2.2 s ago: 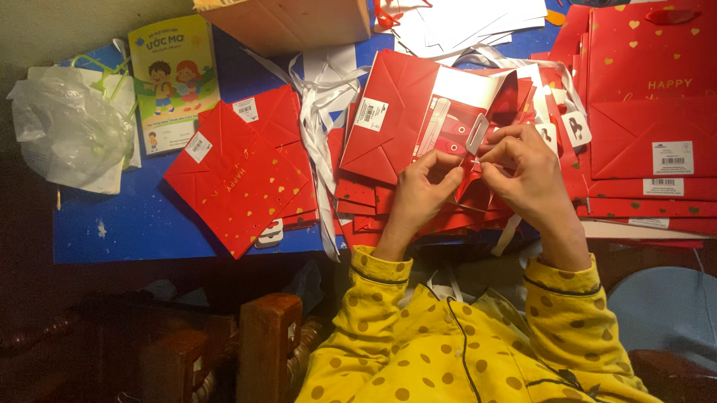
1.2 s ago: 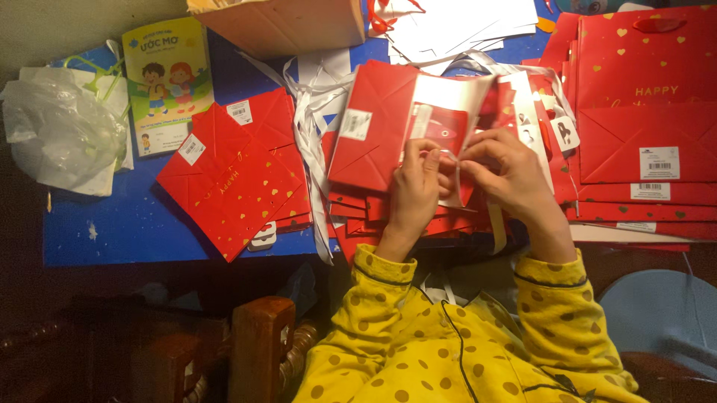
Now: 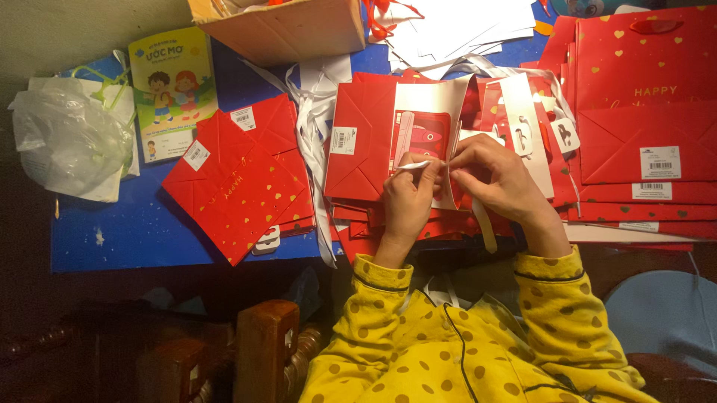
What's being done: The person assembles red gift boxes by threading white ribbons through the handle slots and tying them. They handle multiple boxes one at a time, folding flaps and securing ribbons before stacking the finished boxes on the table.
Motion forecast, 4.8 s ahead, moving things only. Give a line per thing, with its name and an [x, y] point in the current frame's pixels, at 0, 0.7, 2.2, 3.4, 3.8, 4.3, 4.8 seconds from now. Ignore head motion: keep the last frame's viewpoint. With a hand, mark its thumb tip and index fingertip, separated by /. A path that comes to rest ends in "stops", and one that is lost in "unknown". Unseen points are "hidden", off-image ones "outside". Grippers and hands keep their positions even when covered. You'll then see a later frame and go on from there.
white satin ribbon: [475, 199] [456, 169] [434, 160] [413, 157] [402, 154] [393, 157] [393, 180]
left hand: [437, 160]/[438, 161] [442, 162]/[443, 162] [440, 161]/[442, 161] [443, 162]/[443, 161] [441, 162]/[441, 159] [441, 160]/[439, 153] [417, 156]/[422, 158]

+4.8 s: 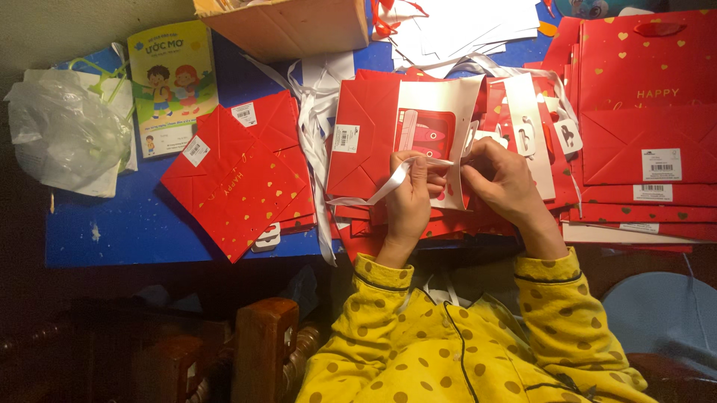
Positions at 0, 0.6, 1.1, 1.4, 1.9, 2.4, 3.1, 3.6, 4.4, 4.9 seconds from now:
white satin ribbon: [394, 181] [395, 201] [393, 164] [392, 167] [379, 177] [402, 203] [415, 202] [418, 200] [424, 197] [423, 195]
left hand: [419, 158]/[424, 160] [434, 166]/[439, 166] [391, 161]/[400, 158] [351, 162]/[361, 153] [292, 160]/[299, 141] [390, 124]/[411, 126] [447, 136]/[456, 151] [450, 132]/[455, 150] [448, 126]/[449, 148] [452, 125]/[454, 147]
right hand: [465, 168]/[464, 159] [464, 167]/[464, 158] [469, 164]/[478, 131] [477, 171]/[453, 159] [495, 183]/[469, 186] [478, 169]/[475, 123] [474, 149]/[472, 115] [472, 157]/[470, 120] [467, 159]/[464, 120] [495, 148]/[466, 118]

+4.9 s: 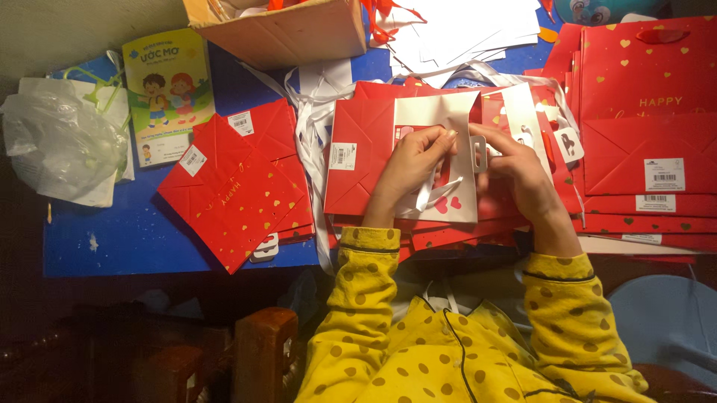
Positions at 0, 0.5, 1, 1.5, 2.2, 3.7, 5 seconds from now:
white satin ribbon: [422, 204] [422, 203] [420, 198] [417, 197] [417, 204] [429, 187] [441, 175]
left hand: [451, 134]/[453, 155] [452, 134]/[451, 156] [453, 128]/[451, 156] [454, 136]/[459, 154] [450, 129]/[458, 143] [440, 127]/[453, 146] [444, 133]/[462, 135]
right hand: [495, 158]/[465, 127] [469, 142]/[459, 126] [469, 133]/[466, 128] [474, 131]/[472, 130] [491, 118]/[486, 115] [477, 133]/[474, 118] [478, 130]/[473, 122]

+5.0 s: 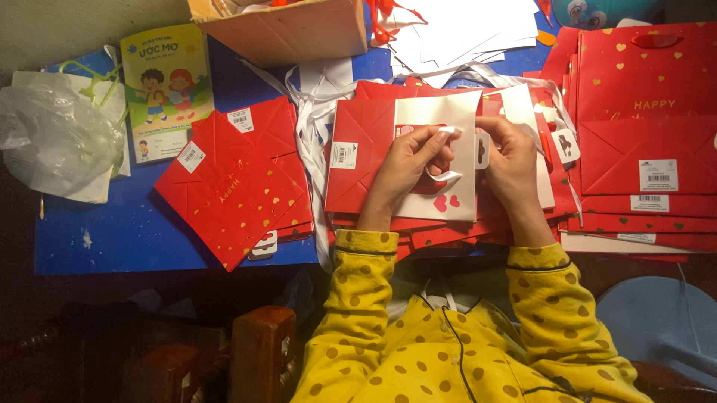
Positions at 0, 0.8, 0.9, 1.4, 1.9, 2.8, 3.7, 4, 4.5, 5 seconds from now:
white satin ribbon: [439, 175] [446, 137] [447, 137] [443, 136] [446, 140] [452, 148] [459, 153] [459, 153] [461, 151] [444, 146]
left hand: [442, 134]/[459, 136] [443, 147]/[450, 115] [442, 147]/[447, 113] [443, 145]/[450, 123] [449, 149]/[457, 132] [447, 149]/[449, 134] [451, 153]/[451, 134] [458, 154]/[452, 129] [486, 179]/[462, 118] [447, 161]/[445, 129]
right hand: [475, 132]/[470, 123] [472, 133]/[471, 131] [471, 133]/[471, 131] [483, 128]/[481, 127] [476, 133]/[471, 122] [478, 132]/[474, 123] [479, 131]/[473, 126] [490, 130]/[481, 129] [498, 125]/[488, 109] [475, 144]/[473, 112]

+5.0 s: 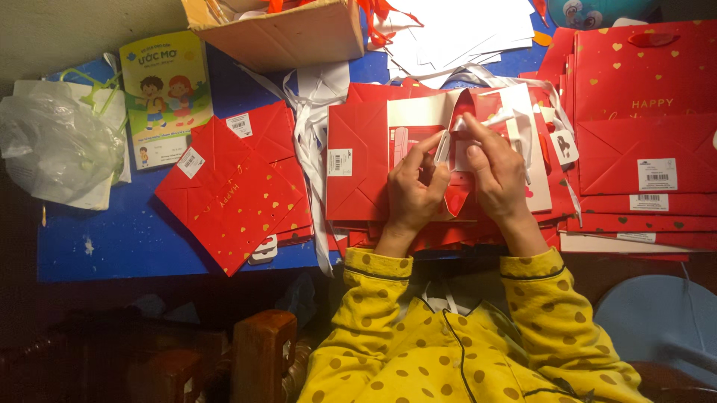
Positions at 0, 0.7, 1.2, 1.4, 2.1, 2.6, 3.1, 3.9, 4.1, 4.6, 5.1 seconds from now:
red and cream gift bag: [399, 159] [400, 153] [412, 157] [411, 156] [422, 177] [449, 153] [454, 143] [447, 132] stops
white satin ribbon: [441, 149] [447, 151] [455, 177] [450, 167] [430, 238] hidden hidden hidden hidden hidden hidden
white satin ribbon: hidden hidden hidden hidden hidden hidden hidden hidden [315, 139] [410, 183] [498, 180]
left hand: [444, 163]/[442, 132] [426, 176]/[428, 141] [436, 188]/[449, 150] [423, 182]/[432, 148] [477, 262]/[469, 214] [447, 171]/[443, 151] [453, 191]/[446, 163] [337, 157]/[323, 143] [350, 156]/[338, 128] [492, 219]/[492, 200] [473, 213]/[479, 188]
right hand: [472, 147]/[469, 115] [461, 184]/[455, 168] [456, 218]/[456, 200] [481, 200]/[469, 167] [486, 192]/[492, 167] [534, 177]/[563, 142] [511, 175]/[531, 140] [482, 180]/[485, 156] [474, 184]/[472, 163] [509, 190]/[475, 182] [517, 192]/[506, 182]

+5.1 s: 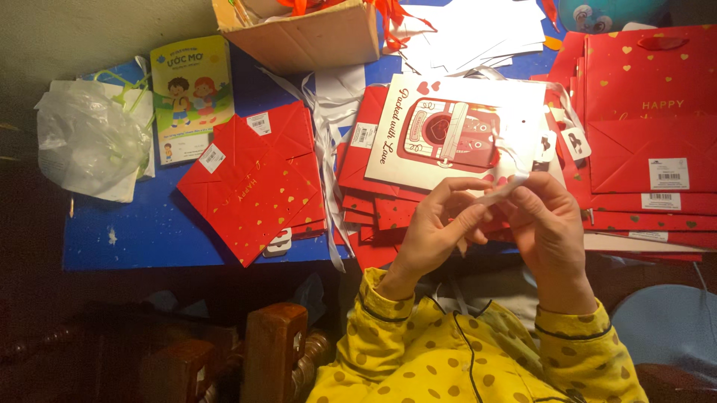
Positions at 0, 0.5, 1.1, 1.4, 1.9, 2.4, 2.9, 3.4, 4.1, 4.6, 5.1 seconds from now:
white satin ribbon: [506, 179] [500, 164] [493, 168] [486, 174] [481, 176] [483, 178] [475, 197] [465, 202] [474, 205] [524, 211] [544, 217]
left hand: [482, 210]/[488, 187] [477, 206]/[484, 187] [474, 224]/[490, 201] [473, 212]/[478, 195] [476, 223]/[486, 206] [472, 222]/[468, 220] [482, 221]/[493, 211] [473, 209]/[485, 206] [406, 175]/[410, 173] [503, 215]/[507, 206] [502, 213]/[504, 206]
right hand: [525, 191]/[514, 182] [495, 199]/[480, 197] [505, 194]/[481, 186] [491, 197]/[478, 209] [493, 198]/[474, 206] [491, 197]/[476, 218] [501, 207]/[486, 241] [481, 226]/[475, 248] [510, 227]/[512, 249] [521, 211]/[513, 194] [554, 195]/[533, 177]

